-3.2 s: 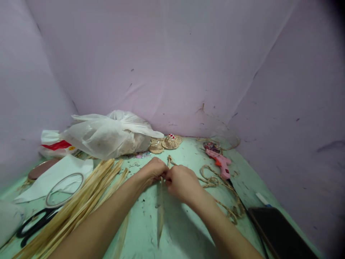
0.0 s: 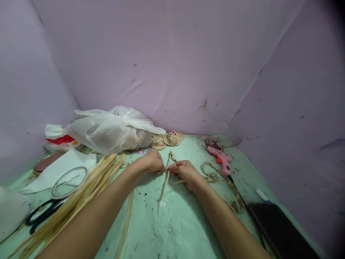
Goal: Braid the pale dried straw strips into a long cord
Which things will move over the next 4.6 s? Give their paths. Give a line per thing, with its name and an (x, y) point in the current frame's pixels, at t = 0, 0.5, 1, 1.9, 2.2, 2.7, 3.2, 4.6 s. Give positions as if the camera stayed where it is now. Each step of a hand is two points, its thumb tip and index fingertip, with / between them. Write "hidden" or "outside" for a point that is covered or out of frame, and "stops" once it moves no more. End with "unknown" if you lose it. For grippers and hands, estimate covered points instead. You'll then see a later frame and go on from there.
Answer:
pale straw strip: hidden (114, 191) (143, 192) (127, 200) (158, 212) (172, 214) stops
left hand: (164, 169)/(162, 171) (135, 175)/(135, 170) (163, 169)/(164, 169) (167, 171)/(163, 172) (170, 174)/(169, 175) (173, 175)/(169, 170) (173, 170)/(175, 169) (173, 171)/(170, 171)

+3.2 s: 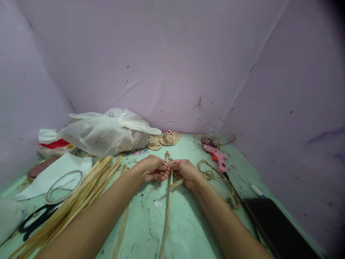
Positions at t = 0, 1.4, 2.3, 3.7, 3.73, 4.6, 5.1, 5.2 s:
pale straw strip: (168, 213) (170, 213) (184, 210) (186, 215) (187, 215) hidden hidden hidden
left hand: (168, 170)/(170, 169) (168, 171)/(165, 171) (163, 167)/(157, 166) (166, 167)/(167, 171) (167, 168)/(168, 173) (165, 172)/(166, 175) stops
right hand: (168, 165)/(167, 168) (170, 171)/(168, 172) (173, 157)/(171, 162) (168, 171)/(168, 172) (168, 171)/(167, 172) (185, 185)/(185, 184) (186, 200)/(185, 207) (186, 201)/(185, 208)

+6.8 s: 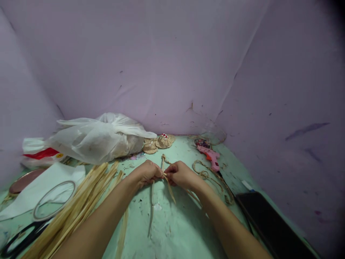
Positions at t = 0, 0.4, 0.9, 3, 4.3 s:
right hand: (168, 178)/(164, 180) (165, 175)/(163, 178) (166, 180)/(166, 182) (165, 176)/(164, 176) (172, 164)/(172, 169)

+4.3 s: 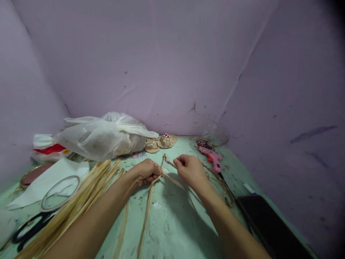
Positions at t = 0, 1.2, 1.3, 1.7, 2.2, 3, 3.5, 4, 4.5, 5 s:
pale straw strip: (124, 222) (105, 239) (100, 241) (138, 210) (129, 213) hidden hidden (142, 183) (154, 176) hidden
left hand: (161, 175)/(159, 176) (121, 197)/(120, 194) (122, 196)/(123, 195) (151, 176)/(151, 178) (161, 178)/(160, 183) (166, 175)/(167, 180) (164, 178)/(161, 182) (140, 180)/(138, 179) (155, 175)/(156, 177) (160, 178)/(160, 180)
right hand: (173, 164)/(173, 168) (164, 176)/(166, 180) (165, 176)/(166, 180) (165, 175)/(166, 178) (164, 175)/(166, 180) (163, 177)/(165, 180) (166, 179)/(168, 181) stops

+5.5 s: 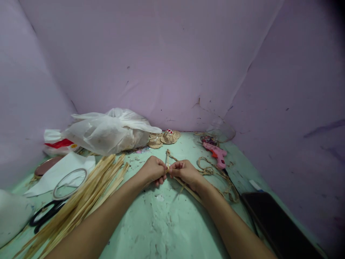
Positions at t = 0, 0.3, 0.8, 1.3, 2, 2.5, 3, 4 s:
left hand: (166, 173)/(168, 173) (167, 172)/(166, 176) (166, 175)/(165, 176) (165, 174)/(164, 173) (166, 173)/(166, 176) (161, 175)/(161, 178) (171, 178)/(172, 178) (165, 176)/(164, 177)
right hand: (169, 174)/(170, 175) (170, 173)/(170, 175) (173, 174)/(170, 175) (162, 192)/(160, 189) (168, 170)/(168, 176) (168, 172)/(166, 173) (171, 174)/(169, 172) (171, 183)/(170, 181)

